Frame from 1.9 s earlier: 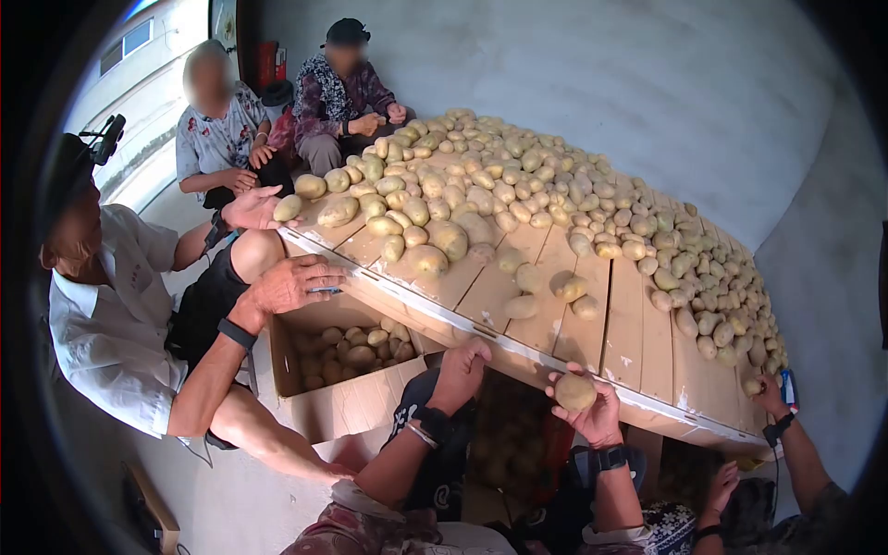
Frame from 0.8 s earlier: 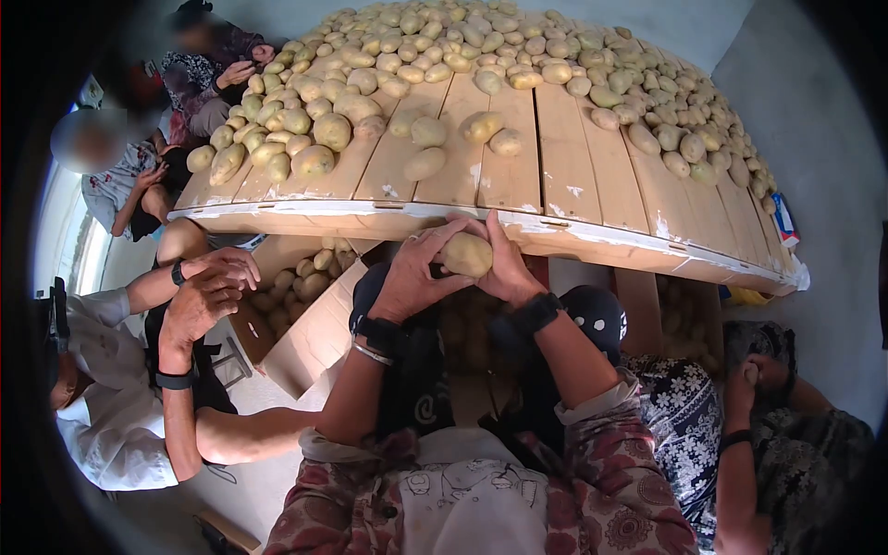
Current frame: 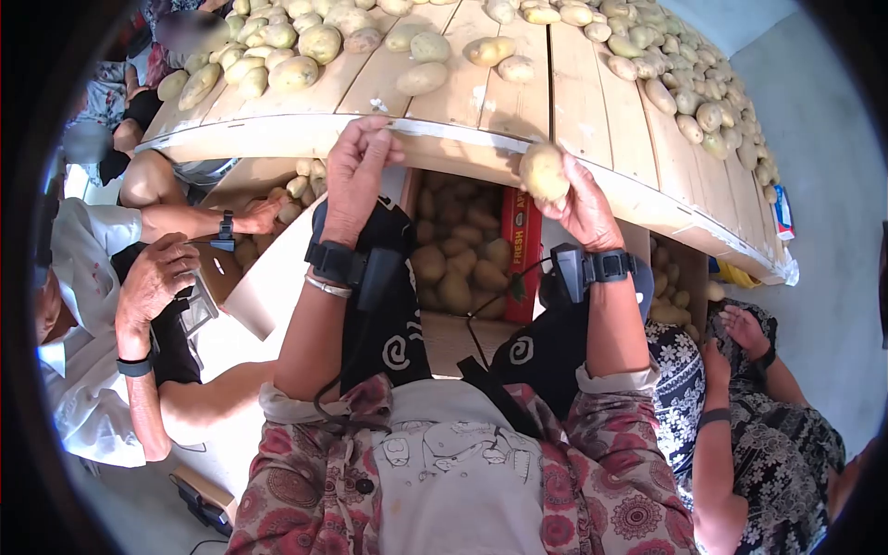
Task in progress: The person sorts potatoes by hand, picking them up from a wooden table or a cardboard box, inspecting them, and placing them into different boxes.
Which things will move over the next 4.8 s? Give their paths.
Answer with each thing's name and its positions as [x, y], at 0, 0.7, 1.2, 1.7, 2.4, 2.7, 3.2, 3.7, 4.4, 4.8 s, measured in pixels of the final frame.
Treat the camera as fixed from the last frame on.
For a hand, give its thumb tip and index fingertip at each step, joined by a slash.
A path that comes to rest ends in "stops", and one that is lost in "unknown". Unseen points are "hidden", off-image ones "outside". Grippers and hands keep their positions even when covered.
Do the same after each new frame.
pale oval potato: [516, 68] [516, 68] [516, 68] hidden hidden hidden [545, 167] [469, 160] [166, 187] [398, 165]
long yellow potato with a dark spot: [490, 51] [490, 51] [490, 51] [478, 48] [465, 94] [482, 97] stops
left hand: [389, 137]/[393, 124] [353, 137]/[359, 135] [352, 159]/[367, 145] [362, 154]/[376, 140] [378, 165]/[388, 155] [370, 164]/[376, 153] [355, 156]/[368, 146] [473, 181]/[469, 138] [143, 211]/[178, 187] [345, 148]/[370, 151]
right hand: [566, 153]/[536, 154] [489, 219]/[491, 215] [497, 138]/[492, 127] [462, 51]/[492, 35] [446, 115]/[461, 78] [491, 126]/[500, 81] [563, 126]/[535, 143] [518, 141]/[468, 137] [494, 155]/[472, 153] [558, 114]/[558, 106]

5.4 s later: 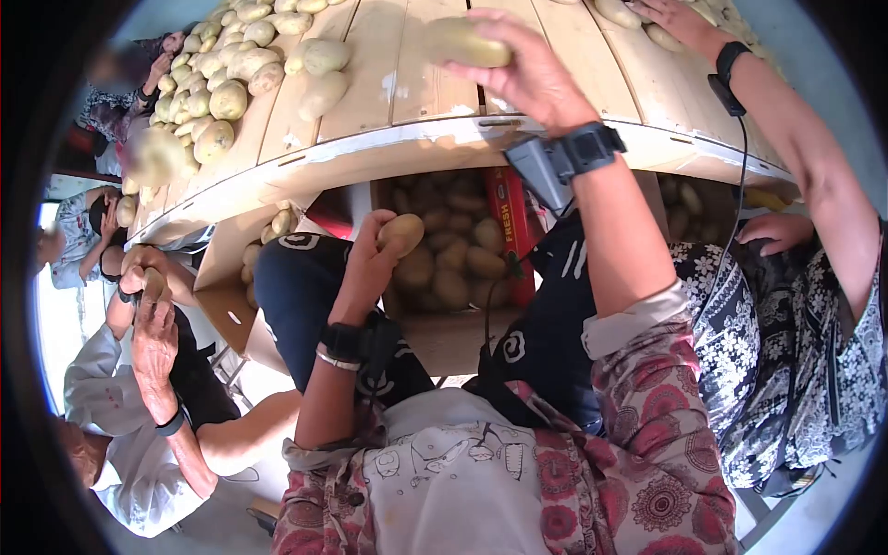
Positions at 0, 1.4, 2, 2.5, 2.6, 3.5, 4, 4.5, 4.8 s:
long yellow potato with a dark spot: [465, 44] [346, 216] [474, 214] hidden hidden hidden hidden hidden hidden
smooth oblong pale potato: [322, 94] [322, 94] [322, 94] [322, 94] [322, 94] [312, 96] [383, 217] [396, 228] [401, 213]
left hand: [406, 241]/[400, 220] [323, 258]/[306, 197] [279, 218]/[281, 210] [269, 228]/[272, 228] [268, 229]/[273, 232] [263, 241]/[260, 235] [291, 241]/[282, 227] [404, 254]/[379, 212] [398, 246]/[368, 209]
right hand: [479, 20]/[459, 22] [374, 180]/[354, 179] [464, 192]/[458, 192] [478, 192]/[475, 186] [476, 195]/[474, 194] [294, 117]/[314, 93] [349, 178]/[355, 222] [400, 166]/[370, 205] [410, 157]/[393, 196]

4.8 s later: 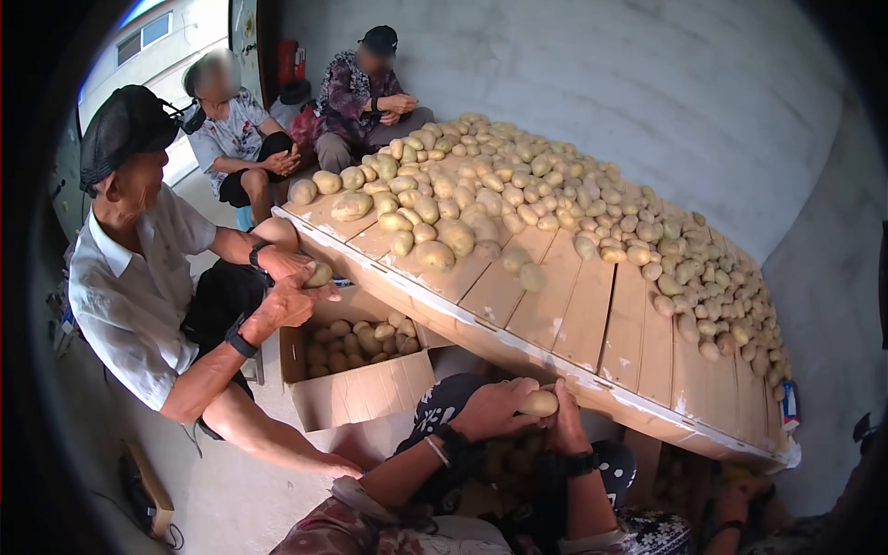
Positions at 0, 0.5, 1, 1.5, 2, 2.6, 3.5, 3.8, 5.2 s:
smooth oblong pale potato: [538, 402] [536, 390] [536, 393] [531, 401] [526, 399] [529, 401] [533, 383] [532, 394] [529, 400]
left hand: [537, 417]/[533, 390] [527, 407]/[526, 380] [531, 406]/[531, 379] [524, 414]/[529, 392] [526, 410]/[525, 389] [525, 410]/[526, 388] [530, 398]/[524, 369] [536, 401]/[530, 377] [517, 403]/[533, 377]
right hand: [563, 379]/[537, 391] [536, 390]/[533, 382] [561, 381]/[543, 380] [550, 382]/[528, 394] [543, 378]/[522, 382] [539, 381]/[522, 391] [533, 388]/[534, 369] [545, 382]/[531, 381] [545, 382]/[525, 388]

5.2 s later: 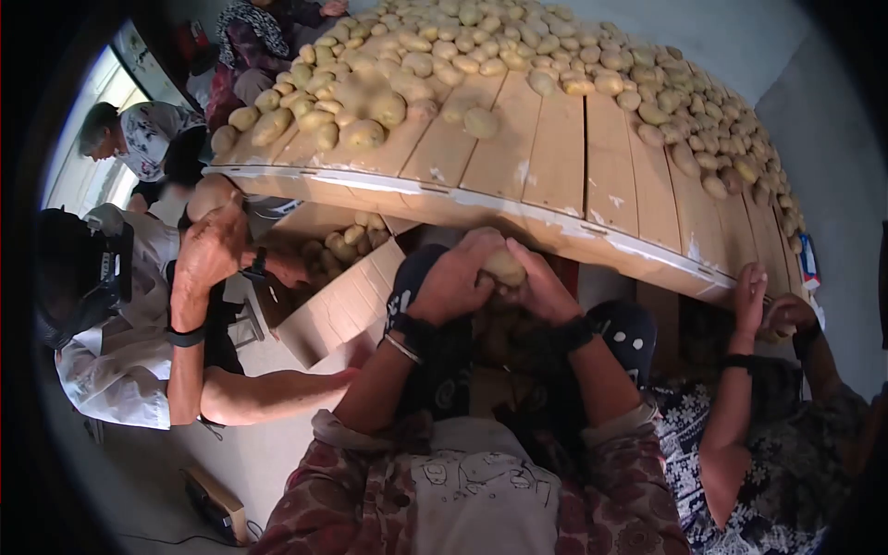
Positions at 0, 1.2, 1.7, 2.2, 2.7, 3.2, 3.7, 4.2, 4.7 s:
round greenish potato: [480, 122] [480, 122] [480, 122] [477, 117] hidden hidden hidden hidden [508, 286]
yellowish oval potato: [458, 111] [458, 111] [458, 111] [458, 111] [460, 117] [543, 159] [561, 165] [580, 171] [580, 171]
left hand: [486, 272]/[497, 235] [395, 243]/[412, 227] [402, 237]/[419, 222] [417, 241]/[431, 223] [419, 234]/[428, 218] [436, 239]/[444, 228] [463, 251]/[467, 239] stops
right hand: [517, 239]/[495, 251] [529, 258]/[527, 259] [570, 222]/[566, 220] [464, 127]/[485, 94] [457, 131]/[456, 103] [538, 176]/[548, 142] [567, 177]/[572, 160] [601, 163]/[602, 155] [531, 237]/[501, 254]

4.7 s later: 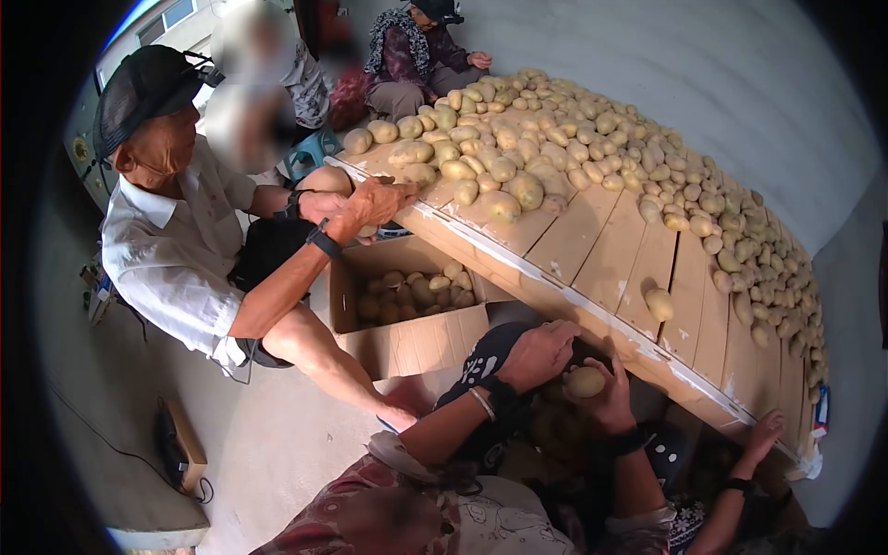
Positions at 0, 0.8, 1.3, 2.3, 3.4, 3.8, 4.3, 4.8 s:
round greenish potato: [584, 382] [595, 348] [590, 350] [587, 369] hidden hidden hidden hidden
yellowish oval potato: [659, 304] [659, 304] [659, 304] [659, 304] [659, 304] [668, 302] [661, 301] [586, 349]
left hand: [569, 344]/[574, 330] [594, 351]/[592, 325] [585, 367]/[596, 328] [584, 345]/[583, 319] [570, 342]/[573, 330] [573, 345]/[575, 332] [578, 346]/[581, 333] [596, 357]/[598, 313]
right hand: [618, 348]/[591, 354] [612, 360]/[603, 340] [617, 355]/[613, 347] [591, 353]/[582, 350] [591, 358]/[585, 352] [667, 300]/[677, 281] [658, 305]/[671, 284] [614, 322]/[603, 323]

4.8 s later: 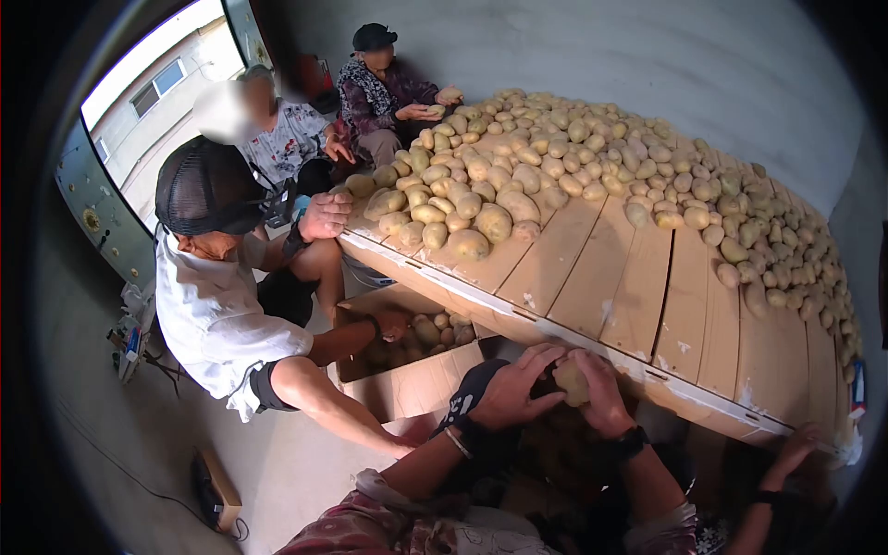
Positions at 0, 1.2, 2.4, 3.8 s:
left hand: [562, 394]/[559, 348] [557, 374]/[559, 355] [552, 374]/[550, 356] [567, 385]/[553, 364]
right hand: [583, 354]/[572, 355] [571, 357]/[551, 371] [572, 353]/[553, 364] [574, 348]/[565, 354]

